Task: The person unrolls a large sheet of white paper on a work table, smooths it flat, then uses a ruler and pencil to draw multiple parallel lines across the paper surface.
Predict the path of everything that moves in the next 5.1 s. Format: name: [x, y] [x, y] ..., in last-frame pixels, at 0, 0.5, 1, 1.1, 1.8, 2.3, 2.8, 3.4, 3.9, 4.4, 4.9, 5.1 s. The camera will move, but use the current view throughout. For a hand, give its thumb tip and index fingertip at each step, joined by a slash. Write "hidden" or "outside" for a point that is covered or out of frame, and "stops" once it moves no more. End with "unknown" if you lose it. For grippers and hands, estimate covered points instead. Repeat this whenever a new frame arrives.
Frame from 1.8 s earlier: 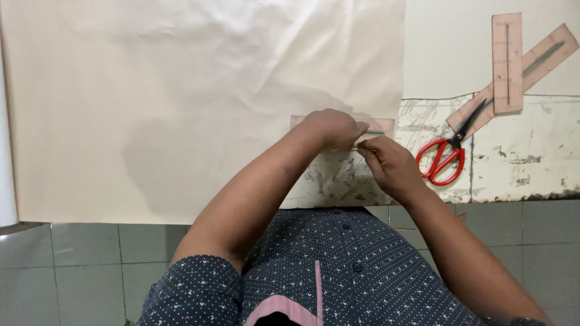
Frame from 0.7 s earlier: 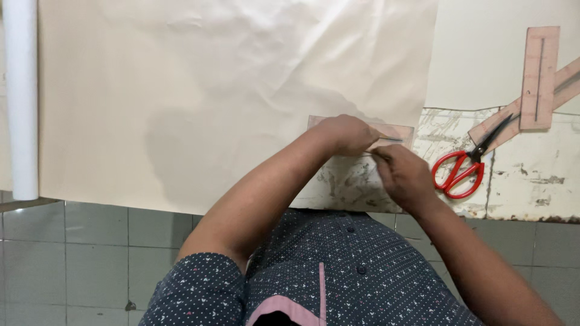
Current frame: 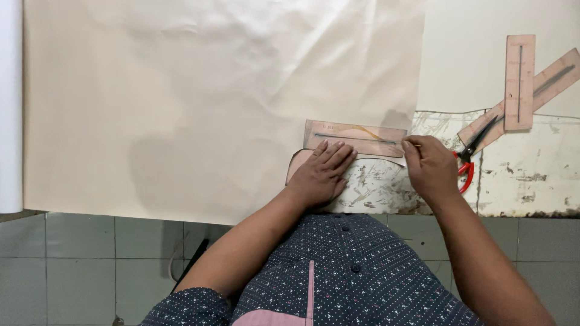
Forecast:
pink slotted ruler template with yellow streak: [355, 139] [355, 137] [353, 136] [353, 136] [348, 142] [349, 112] [349, 116] [353, 116] stops
thin yellow pencil: [401, 142] [323, 134] [322, 135] [337, 137] hidden hidden [415, 110] [423, 112] [422, 117] stops
left hand: [346, 180]/[353, 151] [344, 181]/[348, 155] [343, 181]/[346, 154] [345, 180]/[349, 152] [312, 155]/[303, 127] [300, 120]/[295, 87] [298, 124]/[297, 95] [300, 126]/[300, 95] [298, 123]/[304, 98] stops
right hand: [402, 143]/[404, 142] [325, 136]/[325, 132] [330, 138]/[329, 132] [341, 137]/[341, 134] [382, 155]/[400, 135] [396, 110]/[398, 108] [397, 111]/[398, 108] [401, 119]/[407, 99] [401, 120]/[406, 102] stops

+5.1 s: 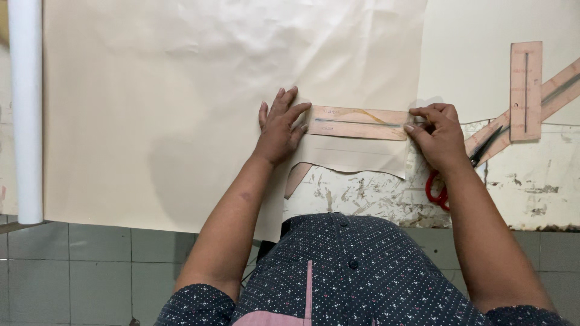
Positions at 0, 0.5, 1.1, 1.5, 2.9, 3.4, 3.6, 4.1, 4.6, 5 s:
thin yellow pencil: [420, 122] [419, 121] [413, 115] [331, 103] [363, 100] [422, 107] [423, 110] [418, 123] [342, 116] [331, 107]
left hand: [306, 127]/[311, 105] [348, 157]/[347, 130] [348, 155]/[351, 126] [352, 163]/[360, 131] [360, 162]/[367, 128] [356, 167]/[366, 128] [356, 168]/[367, 128] [355, 165]/[363, 129] [356, 161]/[358, 135] [350, 161]/[354, 133]
right hand: [404, 126]/[409, 110] [402, 125]/[407, 108] [399, 113]/[404, 98] [329, 103]/[329, 101] [359, 103]/[361, 98] [421, 108]/[425, 106] [420, 113]/[424, 111] [418, 125]/[418, 123] [345, 118]/[348, 116] [338, 104]/[340, 106]

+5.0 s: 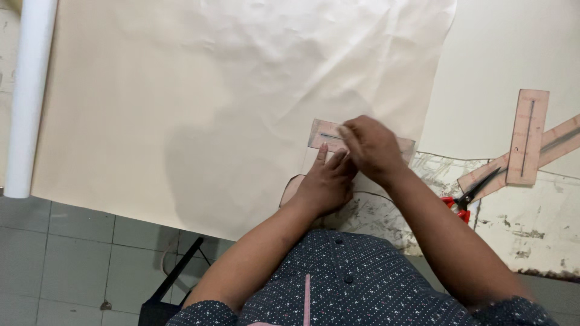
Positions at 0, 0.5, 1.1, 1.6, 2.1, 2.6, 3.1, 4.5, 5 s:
pink slotted ruler template with yellow streak: [361, 142] [358, 140] [370, 109] [368, 114] [368, 114] [367, 114] [366, 113] [377, 110] [361, 110]
thin yellow pencil: [342, 130] [388, 120] [444, 108] [443, 107] [438, 108] [440, 108] [438, 108] [315, 97] [317, 79]
left hand: [350, 183]/[359, 157] [349, 185]/[358, 160] [363, 176]/[370, 150] [375, 167]/[376, 134] [373, 166]/[373, 132] [372, 164]/[374, 129] [371, 164]/[372, 130] [367, 165]/[371, 130] [367, 164]/[374, 126]
right hand: [349, 129]/[350, 131] [408, 145]/[418, 140] [420, 113]/[423, 110] [421, 115]/[423, 113] [419, 115]/[422, 114] [419, 111]/[424, 111] [417, 111]/[424, 112] [310, 96]/[315, 97] [311, 81]/[316, 81]

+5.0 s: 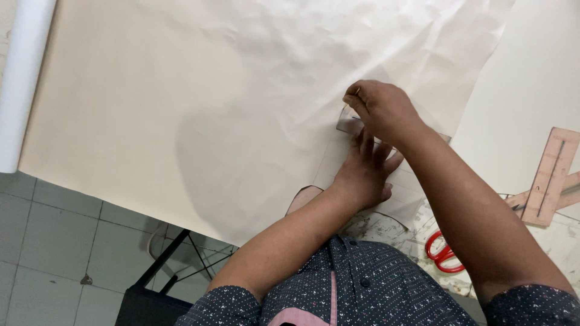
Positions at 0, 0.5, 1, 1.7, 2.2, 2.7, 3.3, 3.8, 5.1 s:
pink slotted ruler template with yellow streak: [390, 132] [380, 129] [399, 134] [399, 134] [398, 134] [395, 132] [396, 128] [407, 103] [409, 105]
thin yellow pencil: [352, 97] [368, 99] [474, 143] [461, 157] [372, 121] [409, 122] [444, 115] [474, 108] [479, 106]
left hand: [388, 189]/[401, 151] [387, 189]/[400, 150] [393, 192]/[408, 151] [394, 190]/[407, 150] [392, 189]/[399, 152] [394, 191]/[404, 152] [395, 191]/[408, 156] [403, 178]/[414, 142] [408, 166]/[405, 117]
right hand: [345, 99]/[350, 97] [368, 103]/[368, 99] [471, 143]/[472, 141] [461, 157]/[458, 153] [373, 123]/[377, 121] [406, 122]/[404, 125] [445, 138]/[452, 136] [457, 110]/[458, 105] [457, 112]/[461, 107]

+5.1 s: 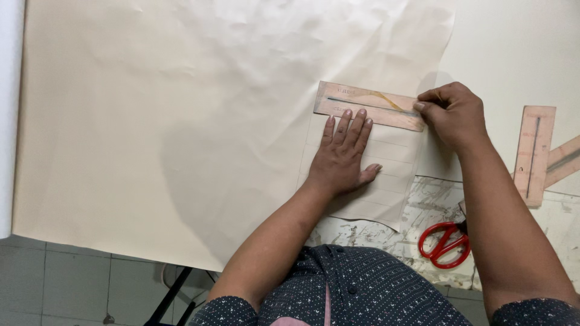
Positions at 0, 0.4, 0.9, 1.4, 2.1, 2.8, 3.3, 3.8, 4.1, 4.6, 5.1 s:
pink slotted ruler template with yellow streak: [370, 106] [369, 106] [370, 106] [372, 107] [370, 108] [370, 108] [381, 106] [383, 105] [362, 102] [367, 106] [372, 107]
thin yellow pencil: [439, 96] [439, 97] [443, 102] [442, 124] [439, 125] [419, 92] [319, 94] [316, 94] [325, 71] [400, 90] [450, 101]
left hand: [378, 167]/[366, 119] [378, 167]/[366, 119] [378, 167]/[366, 120] [378, 168]/[373, 120] [378, 168]/[371, 120] [377, 168]/[372, 119] [376, 174]/[373, 121] [374, 172]/[369, 125] [374, 171]/[375, 121] [377, 170]/[376, 113] [388, 166]/[392, 117]
right hand: [418, 105]/[422, 99] [418, 105]/[420, 99] [431, 103]/[434, 95] [424, 128]/[431, 106] [423, 129]/[429, 106] [424, 77]/[416, 84] [311, 96]/[316, 97] [311, 94]/[316, 94] [319, 72]/[322, 71] [396, 93]/[399, 87] [445, 101]/[448, 100]

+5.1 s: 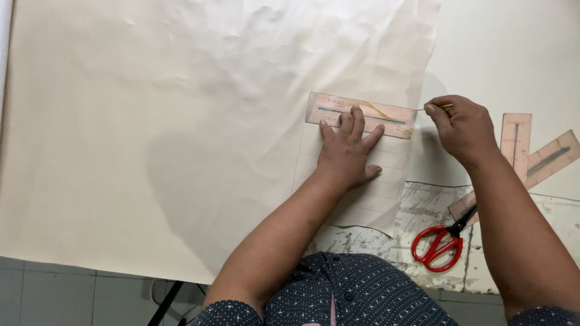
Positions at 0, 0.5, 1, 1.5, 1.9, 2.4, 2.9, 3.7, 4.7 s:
pink slotted ruler template with yellow streak: [361, 115] [361, 115] [359, 114] [362, 115] [361, 117] [361, 118] [365, 117] [364, 116] [368, 87]
thin yellow pencil: [434, 108] [431, 132] [399, 121] [325, 102] [408, 182] [389, 221] hidden hidden [432, 76]
left hand: [378, 171]/[381, 124] [377, 171]/[377, 123] [374, 172]/[365, 130] [370, 175]/[365, 132] [366, 171]/[363, 133] [364, 172]/[361, 135] [366, 171]/[363, 133] [362, 171]/[361, 134] [364, 138]/[363, 106]
right hand: [430, 108]/[432, 107] [425, 133]/[426, 131] [402, 120]/[406, 120] [324, 104]/[326, 102] [410, 187]/[396, 181] [383, 223]/[386, 207] [392, 189]/[402, 167] [392, 150]/[398, 135] [422, 82]/[419, 79]

